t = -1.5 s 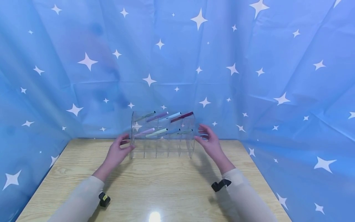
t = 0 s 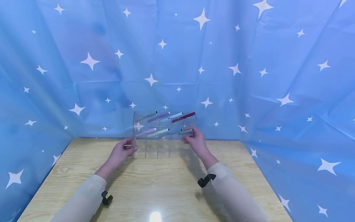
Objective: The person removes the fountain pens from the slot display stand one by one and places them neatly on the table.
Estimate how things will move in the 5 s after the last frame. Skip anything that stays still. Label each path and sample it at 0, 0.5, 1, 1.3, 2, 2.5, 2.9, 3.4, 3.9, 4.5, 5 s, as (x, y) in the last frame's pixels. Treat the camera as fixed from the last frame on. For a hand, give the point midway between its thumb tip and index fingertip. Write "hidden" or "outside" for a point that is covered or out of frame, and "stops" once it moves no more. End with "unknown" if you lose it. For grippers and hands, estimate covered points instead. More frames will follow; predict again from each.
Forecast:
gray-teal fountain pen: (183, 132) (183, 132) (186, 130) (191, 128) (194, 131) (185, 140) (178, 147) (166, 157) (152, 165) (143, 171) (138, 172)
right hand: (187, 133) (185, 133) (189, 129) (194, 127) (195, 132) (190, 134) (183, 138) (169, 147) (154, 156) (146, 162) (140, 163)

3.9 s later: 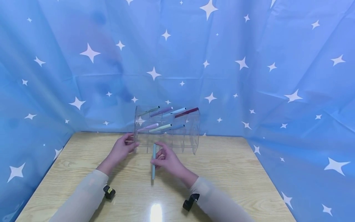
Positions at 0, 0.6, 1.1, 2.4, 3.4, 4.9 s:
gray-teal fountain pen: (154, 162) (145, 167) (140, 168) stops
right hand: (156, 152) (148, 158) (142, 159) (143, 160) (153, 149) (177, 128)

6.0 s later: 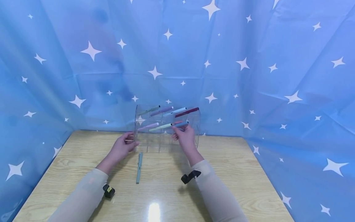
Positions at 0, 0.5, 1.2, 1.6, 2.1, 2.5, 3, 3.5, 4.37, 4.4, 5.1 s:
blue fountain pen: (177, 126) (186, 125) (185, 129) (182, 132) (178, 135) (176, 138) (169, 146) (159, 156) (148, 168) stops
right hand: (177, 125) (186, 124) (187, 127) (186, 128) (186, 128) (182, 130) (174, 137) (164, 147) (152, 159) (152, 159) (149, 159)

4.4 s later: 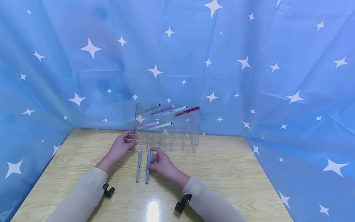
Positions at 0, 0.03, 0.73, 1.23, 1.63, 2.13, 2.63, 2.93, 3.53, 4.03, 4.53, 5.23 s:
right hand: (152, 158) (152, 158) (149, 158) (147, 158) (147, 158) (149, 156) (156, 149) (166, 139) (174, 126) (168, 126) (165, 125) (162, 125)

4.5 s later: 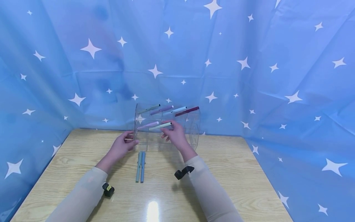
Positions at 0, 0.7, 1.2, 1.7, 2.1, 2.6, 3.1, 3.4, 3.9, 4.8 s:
pale mint fountain pen: (160, 126) (160, 126) (162, 125) (168, 122) (174, 122) (176, 126) (175, 131) (172, 135) (171, 138) (158, 156)
right hand: (165, 126) (162, 125) (164, 124) (170, 121) (177, 121) (180, 123) (178, 127) (181, 126) (178, 129) (162, 147)

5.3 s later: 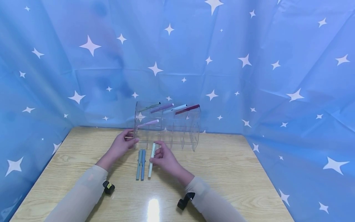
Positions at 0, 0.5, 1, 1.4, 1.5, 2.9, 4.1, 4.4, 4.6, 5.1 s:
pale mint fountain pen: (152, 160) (148, 163) stops
right hand: (156, 151) (152, 154) (150, 156) (150, 156) (150, 156) (156, 145) (154, 123) (151, 124) stops

